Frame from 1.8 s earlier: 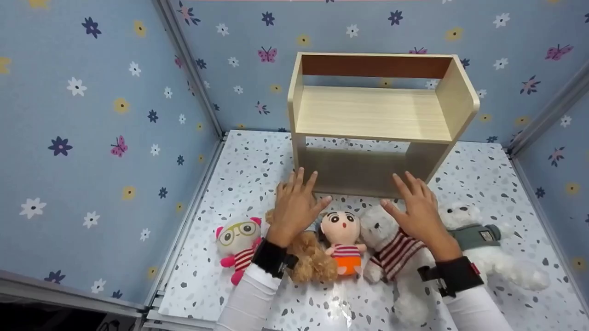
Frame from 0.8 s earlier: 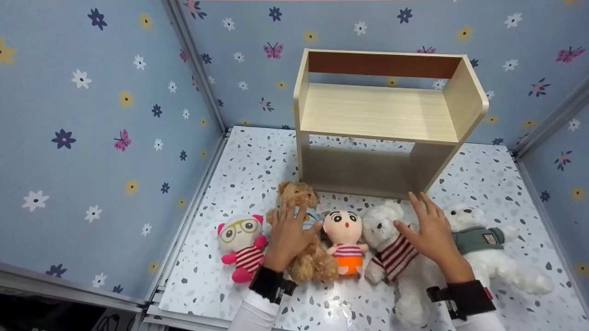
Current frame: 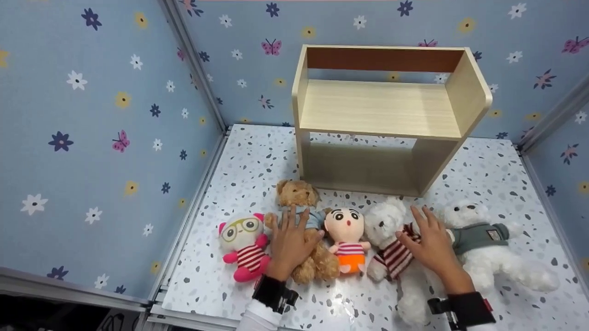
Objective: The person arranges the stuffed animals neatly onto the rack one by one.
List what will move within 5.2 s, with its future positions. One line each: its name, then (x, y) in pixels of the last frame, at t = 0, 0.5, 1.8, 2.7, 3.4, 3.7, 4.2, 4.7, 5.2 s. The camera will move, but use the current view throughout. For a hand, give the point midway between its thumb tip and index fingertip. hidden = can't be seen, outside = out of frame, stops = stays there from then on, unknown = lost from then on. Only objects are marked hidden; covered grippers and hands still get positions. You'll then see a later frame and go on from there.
white teddy bear in red-striped sweater: (399, 252) (399, 252) (401, 250) (403, 250) (408, 253) stops
left hand: (309, 215) (313, 219) (366, 239) (388, 266) (394, 268) (392, 267) (395, 269) (394, 261) (393, 252)
right hand: (398, 214) (390, 225) (391, 233) (394, 233) (405, 238) (408, 242) (412, 246) (410, 247) (407, 244)

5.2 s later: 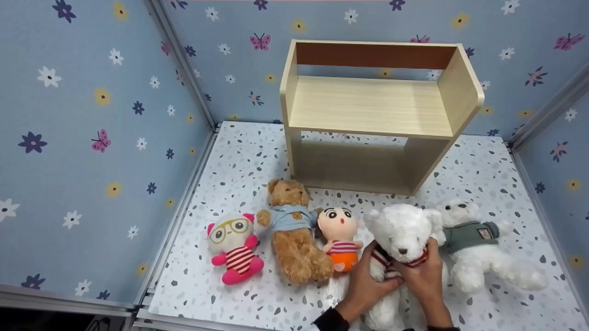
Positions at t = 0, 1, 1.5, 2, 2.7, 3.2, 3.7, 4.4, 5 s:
white teddy bear in red-striped sweater: (400, 257) (397, 254) (391, 251) (388, 250) (387, 247) (383, 243) (373, 237) (365, 232) (353, 222)
left hand: (384, 253) (375, 244) (366, 240) (361, 237) (359, 234) (355, 231) (347, 226) (337, 222) (328, 215)
right hand: (398, 245) (394, 241) (389, 238) (388, 235) (389, 232) (396, 231) (406, 226) (403, 231) (413, 223)

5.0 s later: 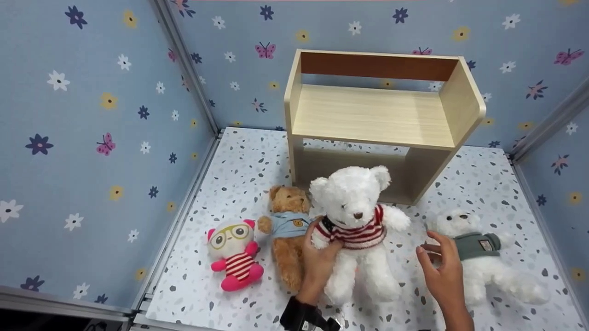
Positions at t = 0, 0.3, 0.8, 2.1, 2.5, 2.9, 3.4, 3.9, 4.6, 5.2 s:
white teddy bear in red-striped sweater: (354, 231) (349, 227) (341, 220) (338, 213) (337, 210) (336, 211) (334, 211) (342, 203) (349, 183) (351, 169)
left hand: (329, 222) (324, 220) (317, 216) (312, 211) (311, 208) (308, 209) (305, 210) (314, 199) (321, 180) (324, 165)
right hand: (414, 233) (419, 227) (419, 214) (445, 144) (447, 129) (449, 117) (450, 109) stops

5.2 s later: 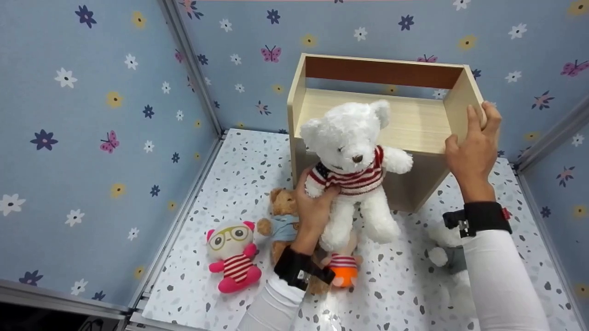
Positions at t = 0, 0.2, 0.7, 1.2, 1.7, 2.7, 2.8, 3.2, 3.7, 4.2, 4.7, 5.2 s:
white teddy bear in red-striped sweater: (352, 174) (353, 166) (355, 149) (364, 136) (371, 125) (379, 102) (379, 101) (380, 99) (383, 98) (382, 92) (383, 90) (383, 87)
left hand: (324, 170) (326, 164) (325, 146) (335, 131) (342, 119) (352, 98) (352, 98) (353, 97) (352, 97) (351, 91) (351, 88) (352, 87)

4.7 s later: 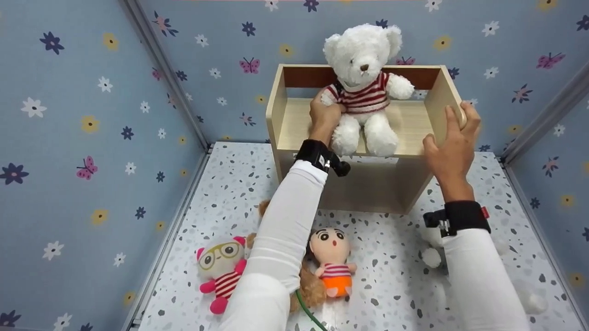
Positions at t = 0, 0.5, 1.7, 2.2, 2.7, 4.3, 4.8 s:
left hand: (331, 95) (332, 94) (326, 94) (326, 121) (317, 184) (314, 265) (313, 266)
right hand: (432, 116) (433, 117) (432, 117) (432, 117) (431, 117) (431, 139) (398, 198)

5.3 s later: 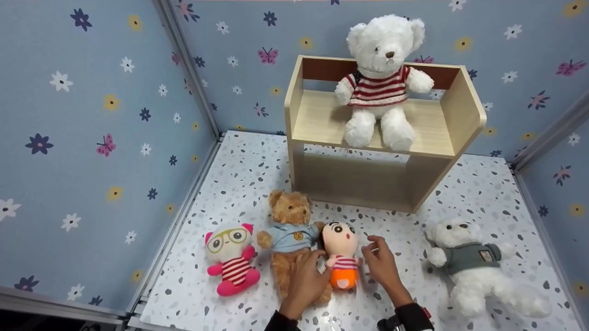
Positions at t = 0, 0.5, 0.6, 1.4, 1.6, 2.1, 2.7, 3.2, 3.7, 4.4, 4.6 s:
Shin-chan plush doll with orange shorts: (341, 255) (342, 254) (342, 254) (341, 254) (341, 255) (341, 256) (344, 256) (346, 257) (351, 255) (356, 238) (359, 233)
left hand: (322, 256) (324, 255) (325, 256) (325, 260) (325, 259) (326, 259) (326, 257) (328, 258) (321, 239) (329, 233) (333, 233)
right hand: (359, 237) (348, 245) (346, 246) (343, 247) (342, 248) (339, 251) (342, 251) (344, 252) (349, 249) (354, 234) (356, 229)

